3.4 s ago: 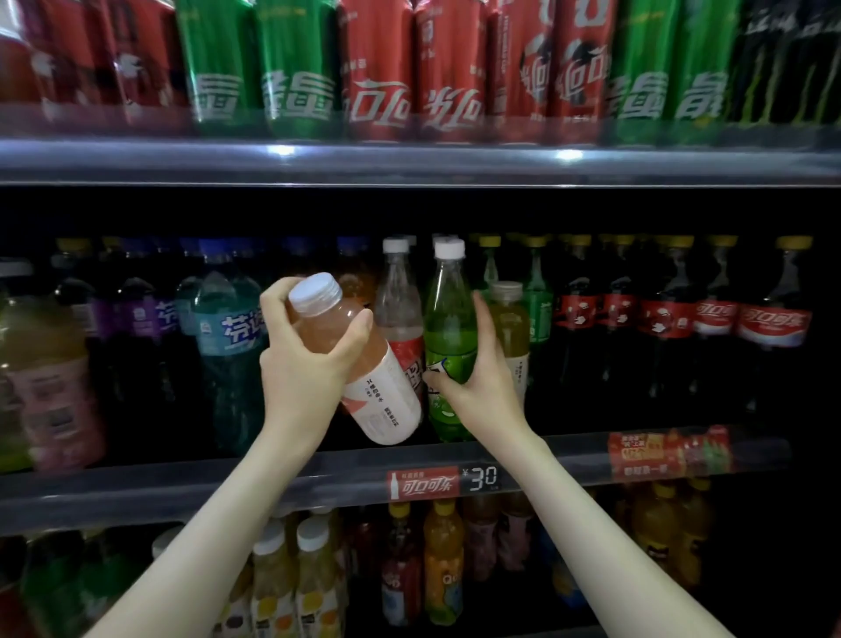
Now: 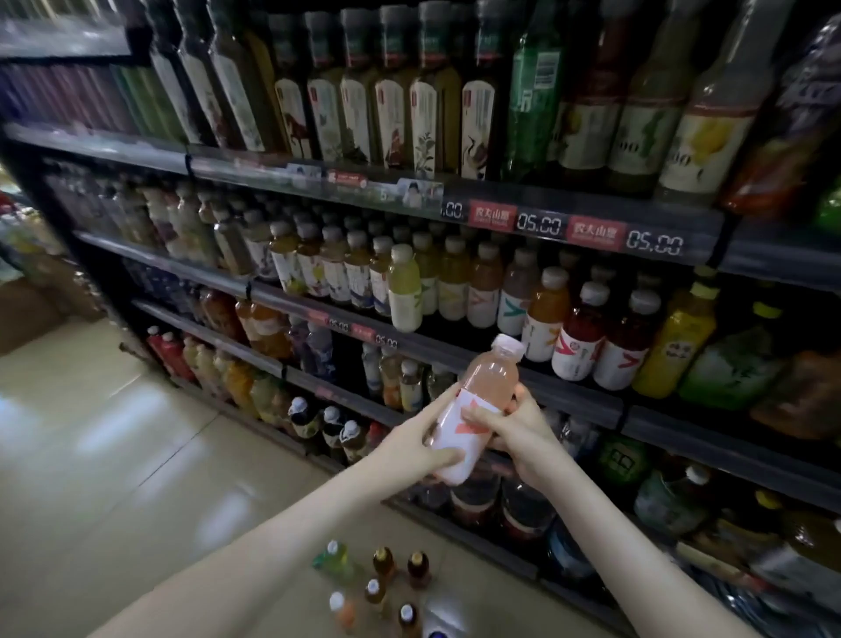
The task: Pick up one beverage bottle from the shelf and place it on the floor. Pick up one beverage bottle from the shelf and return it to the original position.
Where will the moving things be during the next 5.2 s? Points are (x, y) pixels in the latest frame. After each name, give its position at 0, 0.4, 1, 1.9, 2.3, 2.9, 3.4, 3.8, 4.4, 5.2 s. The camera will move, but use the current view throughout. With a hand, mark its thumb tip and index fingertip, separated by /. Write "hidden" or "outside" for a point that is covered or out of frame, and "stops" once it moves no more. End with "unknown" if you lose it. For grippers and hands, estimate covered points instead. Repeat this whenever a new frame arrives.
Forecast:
peach vitamin drink bottle with white label: (473, 410) (479, 307) (467, 303) stops
left hand: (454, 439)/(454, 380) (409, 329)/(407, 286) (391, 332)/(401, 300) outside unknown
right hand: (461, 406)/(486, 378) (454, 319)/(501, 295) (452, 325)/(492, 303) outside unknown

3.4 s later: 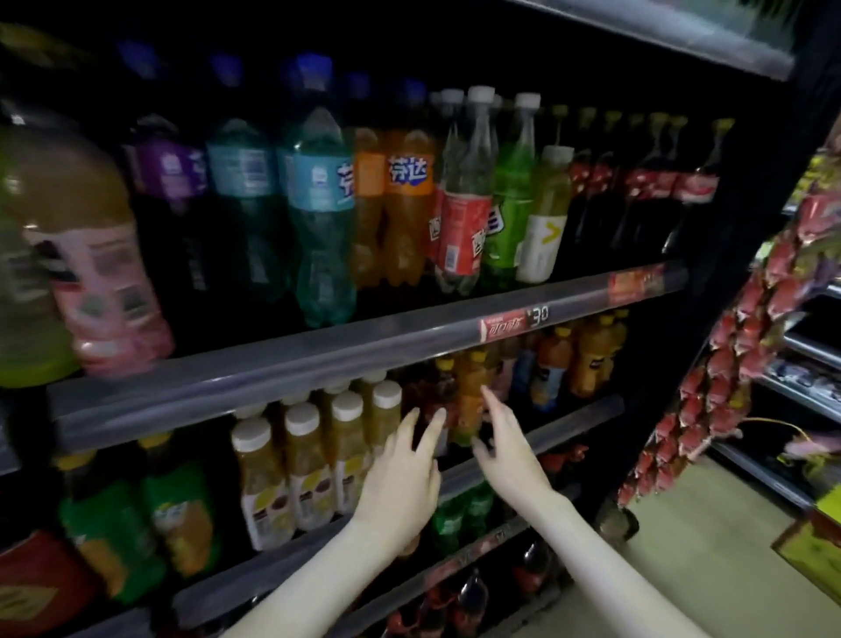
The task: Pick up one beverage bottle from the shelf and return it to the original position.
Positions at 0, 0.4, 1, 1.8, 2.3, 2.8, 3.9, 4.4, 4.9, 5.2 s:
yellow vitamin drink bottle with white label: (545, 217) (551, 210) (621, 209) outside hidden hidden hidden hidden hidden hidden
left hand: (447, 446)/(453, 385) (485, 264)/(497, 203) (505, 276)/(505, 227) outside unknown
right hand: (468, 425)/(478, 369) (525, 237)/(572, 183) (575, 246)/(629, 187) outside unknown

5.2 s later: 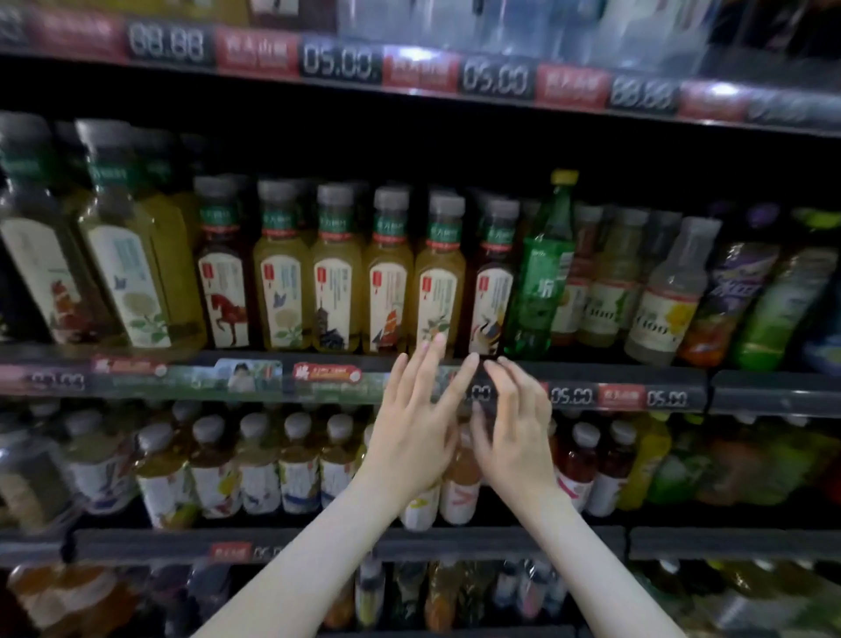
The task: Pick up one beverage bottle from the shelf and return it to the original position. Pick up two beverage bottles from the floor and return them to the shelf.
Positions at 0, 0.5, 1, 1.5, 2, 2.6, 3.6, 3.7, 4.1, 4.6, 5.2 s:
green Sprite bottle with yellow cap: (543, 270) (536, 270) outside outside outside outside outside outside outside outside hidden
left hand: (450, 404)/(466, 347) (487, 357)/(502, 287) outside outside outside outside outside outside outside outside outside
right hand: (485, 393)/(503, 350) (513, 311)/(578, 241) outside outside outside outside outside outside outside outside outside

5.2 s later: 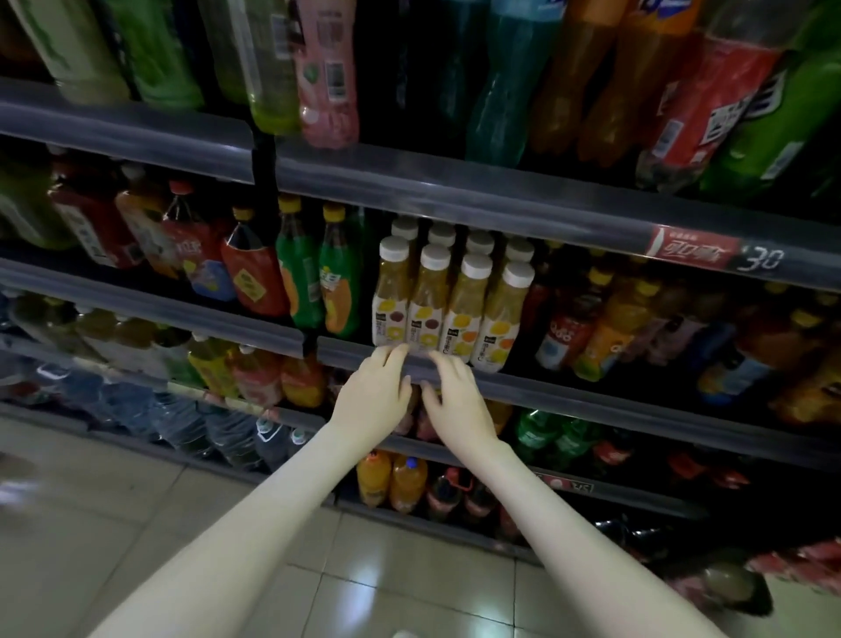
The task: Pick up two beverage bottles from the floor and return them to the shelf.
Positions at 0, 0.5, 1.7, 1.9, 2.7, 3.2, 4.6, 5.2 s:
purple Fanta bottle with blue cap: hidden outside outside outside outside outside (482, 8) outside
juice bottle with pink label and black cap: (326, 66) (326, 66) (326, 66) (326, 66) (326, 66) (326, 66) (326, 66) outside
left hand: (406, 372)/(404, 337) (172, 409)/(164, 377) outside outside outside outside (351, 46)/outside (353, 34)/outside
right hand: (420, 377)/(421, 346) (212, 398)/(212, 371) outside outside outside outside (397, 20)/outside outside

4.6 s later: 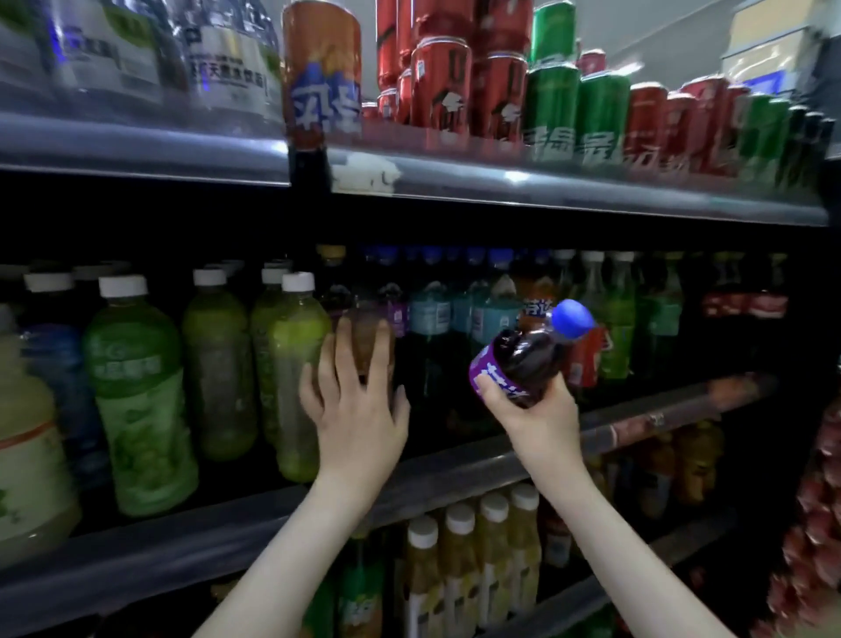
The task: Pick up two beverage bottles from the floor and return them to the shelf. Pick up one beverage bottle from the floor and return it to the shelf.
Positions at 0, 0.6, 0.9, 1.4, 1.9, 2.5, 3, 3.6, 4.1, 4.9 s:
purple Fanta bottle with blue cap: (523, 360) (420, 333) (445, 329) (445, 329) hidden hidden hidden hidden hidden hidden
juice bottle with pink label and black cap: (364, 349) (377, 363) (391, 368) (528, 363) (754, 516) (650, 477) (624, 482) (627, 487) (627, 487) hidden
left hand: (397, 389)/(376, 326) (394, 380)/(360, 307) (401, 393)/(372, 327) (491, 453)/(505, 397) (748, 555)/(708, 488) (675, 488)/(633, 472) (648, 486)/(618, 488) (656, 538)/(619, 520) outside unknown
right hand: (473, 379)/(496, 360) (402, 353)/(421, 319) (373, 384)/(401, 294) (523, 381)/(573, 315) (745, 522)/(766, 463) (693, 496)/(690, 458) (662, 489)/(657, 472) (663, 552)/(650, 519) outside outside

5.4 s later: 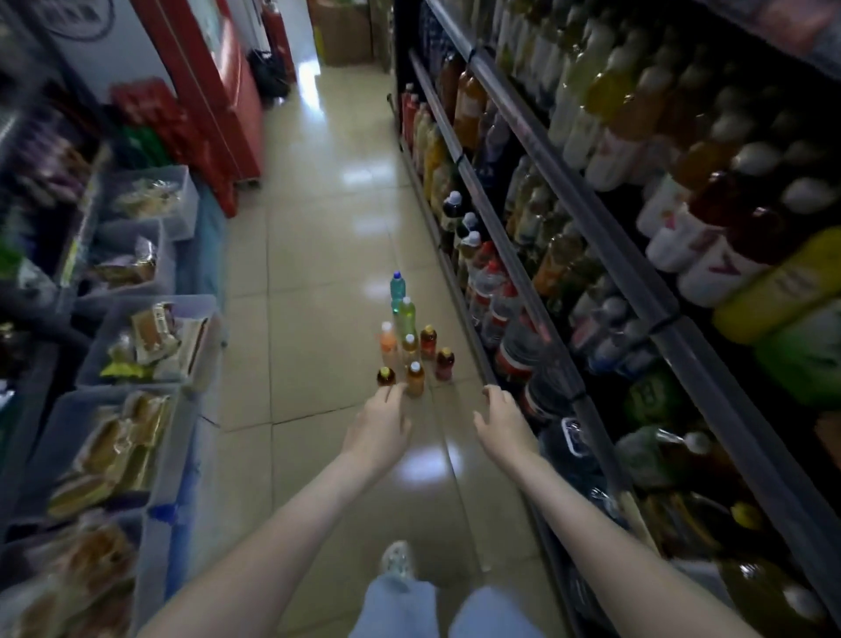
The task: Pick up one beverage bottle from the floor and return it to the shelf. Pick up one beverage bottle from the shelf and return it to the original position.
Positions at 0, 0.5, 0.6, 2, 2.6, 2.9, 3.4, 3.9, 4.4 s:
orange tea bottle with white cap: (415, 379) (415, 379) (415, 379) (542, 241) outside hidden hidden hidden hidden
left hand: (402, 402)/(400, 372) (376, 329)/(377, 324) (375, 337)/(375, 332) (531, 218)/(557, 200) outside unknown
right hand: (477, 404)/(483, 381) (434, 342)/(432, 336) (425, 353)/(424, 345) (517, 187)/(562, 166) unknown

